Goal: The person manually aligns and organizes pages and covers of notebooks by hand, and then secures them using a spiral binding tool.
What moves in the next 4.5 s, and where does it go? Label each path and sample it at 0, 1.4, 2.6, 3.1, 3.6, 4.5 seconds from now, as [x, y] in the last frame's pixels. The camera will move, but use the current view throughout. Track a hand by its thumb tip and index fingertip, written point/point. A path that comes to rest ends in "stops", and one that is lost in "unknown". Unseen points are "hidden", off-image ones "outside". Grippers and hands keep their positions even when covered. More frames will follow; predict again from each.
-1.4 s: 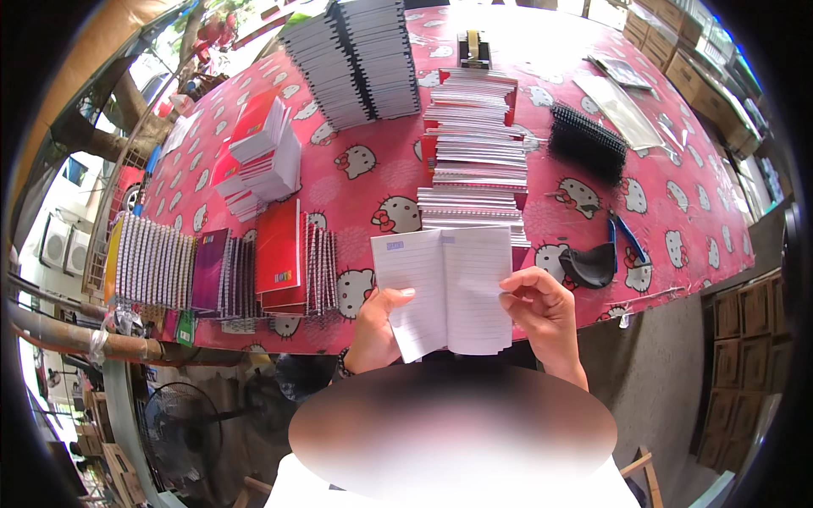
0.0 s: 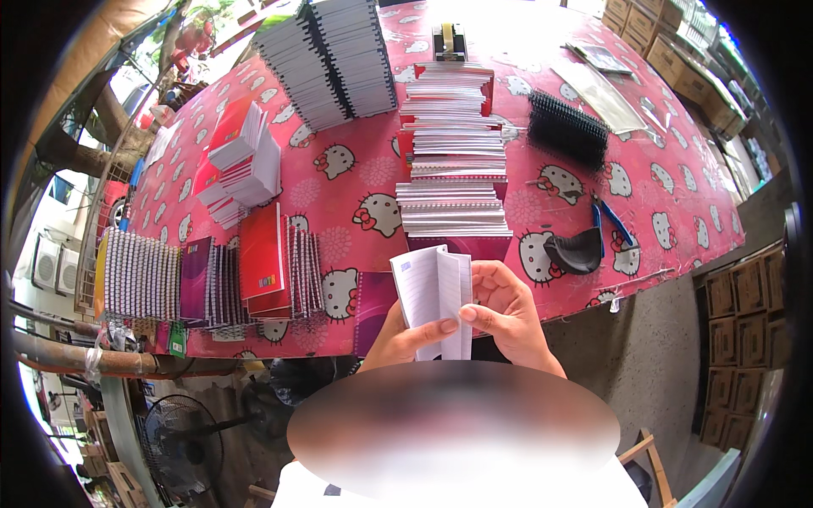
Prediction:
left hand: [452, 321]/[454, 287] [445, 346]/[446, 300] [432, 325]/[447, 311] stops
right hand: [463, 310]/[462, 270] [437, 332]/[449, 298] [431, 319]/[452, 297] [433, 318]/[452, 296] [435, 318]/[453, 287] [447, 309]/[456, 273]

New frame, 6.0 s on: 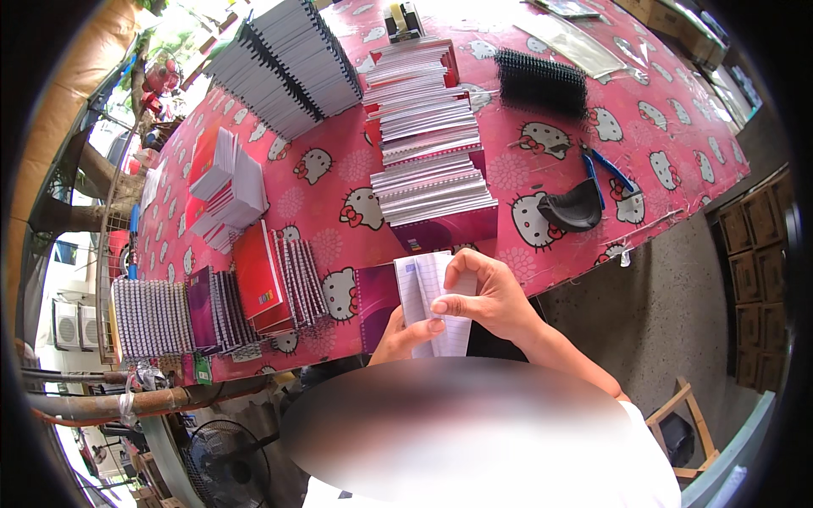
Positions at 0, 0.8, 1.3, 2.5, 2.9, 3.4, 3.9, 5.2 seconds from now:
bundle of lined pages: [432, 302] [430, 288] [438, 284] [467, 287] [437, 290] [452, 281] [475, 276] hidden
loose white punched sheet: hidden hidden [397, 275] [336, 205] stops
purple notebook: [376, 302] [376, 302] [376, 302] [376, 302] [385, 308] [341, 317] [376, 309] [369, 302]
left hand: [433, 323]/[446, 294] [429, 304]/[430, 265] [416, 285]/[419, 269] [443, 311]/[444, 298] [421, 356]/[408, 323] [336, 350]/[329, 334] [413, 354]/[404, 333] [399, 342]/[387, 327]
right hand: [433, 307]/[452, 288] [444, 286]/[445, 249] [455, 276]/[450, 264] [479, 274]/[486, 220] [465, 302]/[458, 299] [474, 300]/[466, 296] [489, 294]/[489, 288] [447, 309]/[428, 303]

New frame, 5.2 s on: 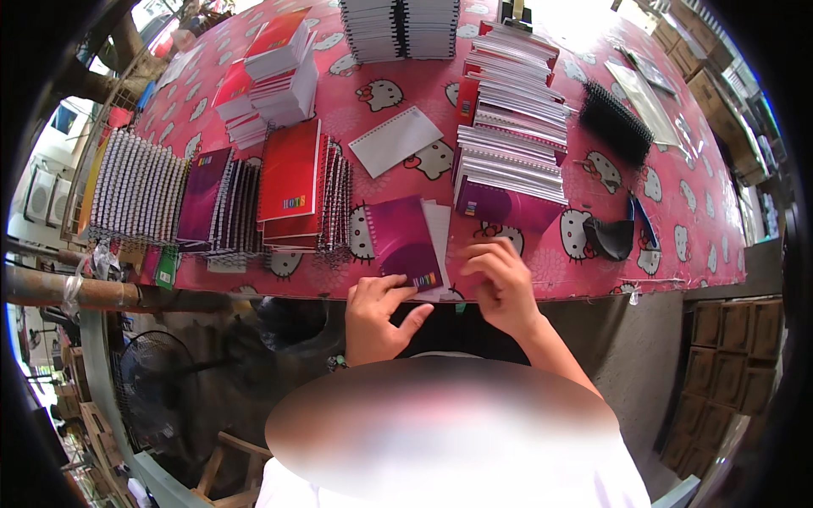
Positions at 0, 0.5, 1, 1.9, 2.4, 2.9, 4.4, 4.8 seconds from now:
purple notebook: [408, 246] [404, 292] [463, 237] [467, 251] [492, 256] [491, 242] [468, 259] [453, 255]
black spiral coil: hidden hidden hidden hidden hidden hidden [522, 278] [533, 292]
left hand: [418, 300]/[411, 280] [400, 317]/[402, 306] [443, 253]/[418, 200] [452, 252]/[448, 226] [468, 264]/[480, 252] [462, 256]/[483, 243] [503, 279]/[504, 264] [517, 295]/[505, 277]
right hand: [480, 282]/[469, 269] [401, 270]/[398, 220] [484, 253]/[502, 220] [483, 255]/[493, 247] [492, 265]/[492, 253] [588, 144]/[593, 140] [525, 287]/[516, 250] [591, 243]/[621, 215]

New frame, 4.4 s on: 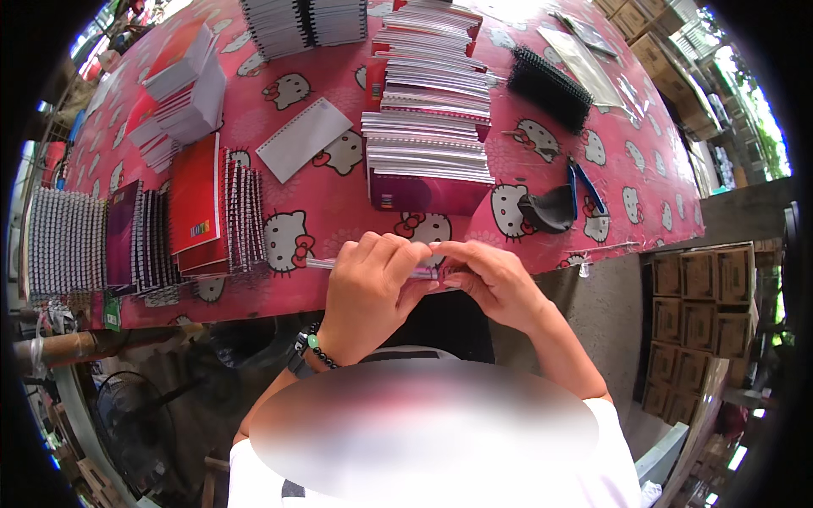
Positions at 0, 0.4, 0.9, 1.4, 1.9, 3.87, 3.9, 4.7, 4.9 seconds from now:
purple notebook: [375, 268] [363, 265] [387, 295] [393, 271] [385, 272] [408, 274] [408, 275] [347, 295] [324, 302]
black rubber binding pad: [549, 208] [542, 208] [468, 298] [475, 276] [451, 283] [466, 224] [505, 211] [537, 203] [537, 203]
black spiral coil: [447, 272] [461, 286] [435, 314] [435, 288] [413, 288] [414, 265] [417, 263] [342, 296] [314, 300]
left hand: [426, 276]/[423, 261] [443, 292]/[427, 274] [397, 305]/[390, 295] [408, 287]/[394, 271] [403, 290]/[393, 270] [365, 262]/[368, 240] [364, 264]/[367, 243] [338, 302]/[328, 288] [314, 307]/[299, 297]
right hand: [453, 280]/[436, 244] [527, 217]/[558, 183] [493, 335]/[449, 288] [483, 294]/[450, 265] [464, 313]/[436, 275] [489, 257]/[473, 208] [517, 255]/[502, 197] [340, 308]/[347, 280] [319, 312]/[315, 290]

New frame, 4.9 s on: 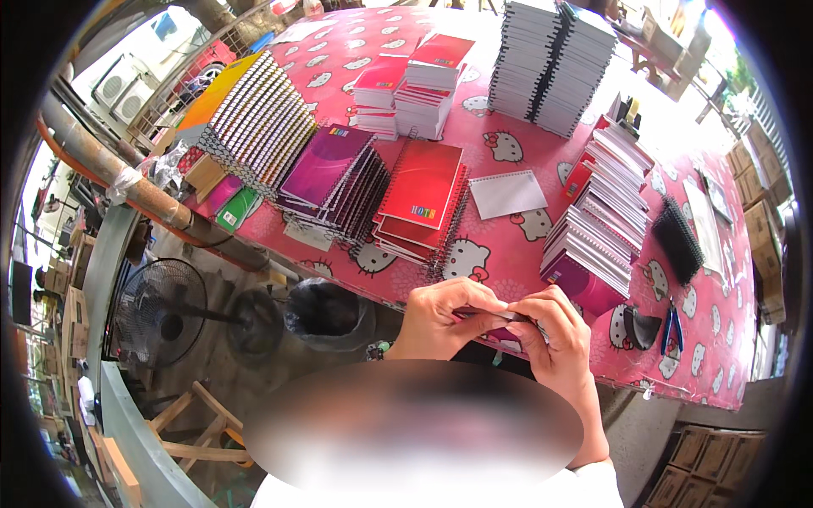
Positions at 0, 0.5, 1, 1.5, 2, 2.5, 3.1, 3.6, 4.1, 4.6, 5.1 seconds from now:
purple notebook: [506, 321] [329, 158] stops
purple notebook: [584, 284] [584, 279] [578, 279] [546, 319] [543, 325] [543, 350] [555, 308] [551, 313] [549, 309] stops
black spiral coil: [508, 315] [346, 173] hidden hidden hidden hidden hidden hidden hidden hidden hidden
black spiral coil: hidden hidden hidden hidden hidden hidden hidden hidden hidden [682, 246] [609, 349]
left hand: [499, 321]/[499, 308] [294, 171]/[273, 169] [544, 301]/[542, 264] [532, 322]/[529, 300] [533, 324]/[532, 314] [537, 339]/[538, 329] [545, 309]/[559, 301] [550, 317]/[563, 313] [560, 321]/[569, 314] [568, 331]/[574, 323] [565, 338]/[570, 326]
right hand: [506, 326]/[518, 309] [593, 287]/[609, 262] [599, 298]/[606, 287] [556, 330]/[568, 321] [556, 336]/[566, 329] [563, 341]/[567, 329] [596, 332]/[601, 323] [664, 248]/[672, 239] [667, 244]/[670, 236] [672, 273]/[675, 251] [599, 352]/[604, 336]

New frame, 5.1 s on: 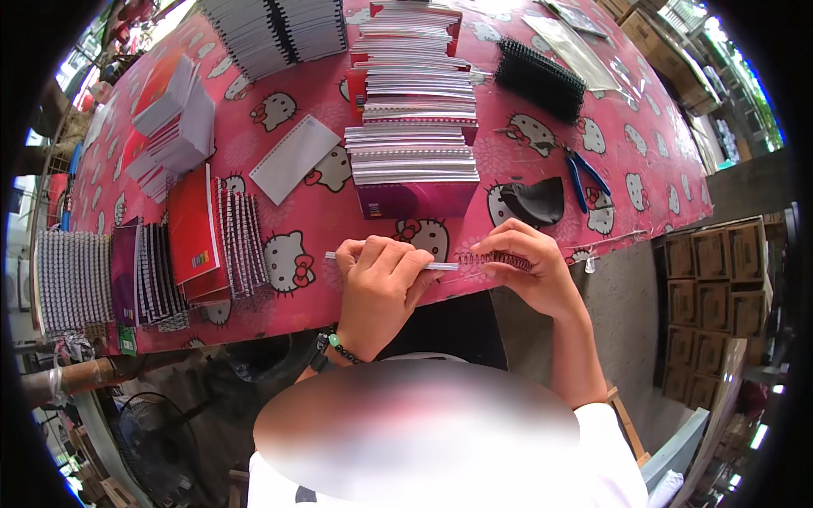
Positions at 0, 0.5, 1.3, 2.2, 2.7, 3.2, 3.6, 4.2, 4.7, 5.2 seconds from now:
purple notebook: [391, 262] [391, 263] [385, 266] [388, 265] [412, 274] [420, 270] [421, 268] [419, 277] [403, 297] [218, 293]
black rubber binding pad: [533, 202] [533, 202] [530, 198] [457, 268] [443, 273] [400, 256] [383, 264] [518, 219] stops
black spiral coil: [495, 259] [494, 268] [492, 297] [427, 278] [441, 287] [442, 277] [431, 274] [427, 273] [405, 292] [224, 279]
left hand: [434, 273]/[427, 261] [433, 274]/[424, 260] [450, 289]/[439, 273] [407, 281]/[359, 221] [410, 284]/[377, 257] [406, 270]/[378, 254] [406, 277]/[379, 256] [397, 285]/[385, 271] [404, 299]/[395, 282] [165, 287]/[166, 269]
right hand: [485, 267]/[478, 249] [485, 275]/[466, 260] [513, 213]/[540, 177] [473, 290]/[451, 262] [462, 282]/[439, 260] [434, 257]/[422, 246] [441, 268]/[417, 244] [426, 287]/[423, 246] [398, 305]/[409, 280] [437, 254]/[455, 193]

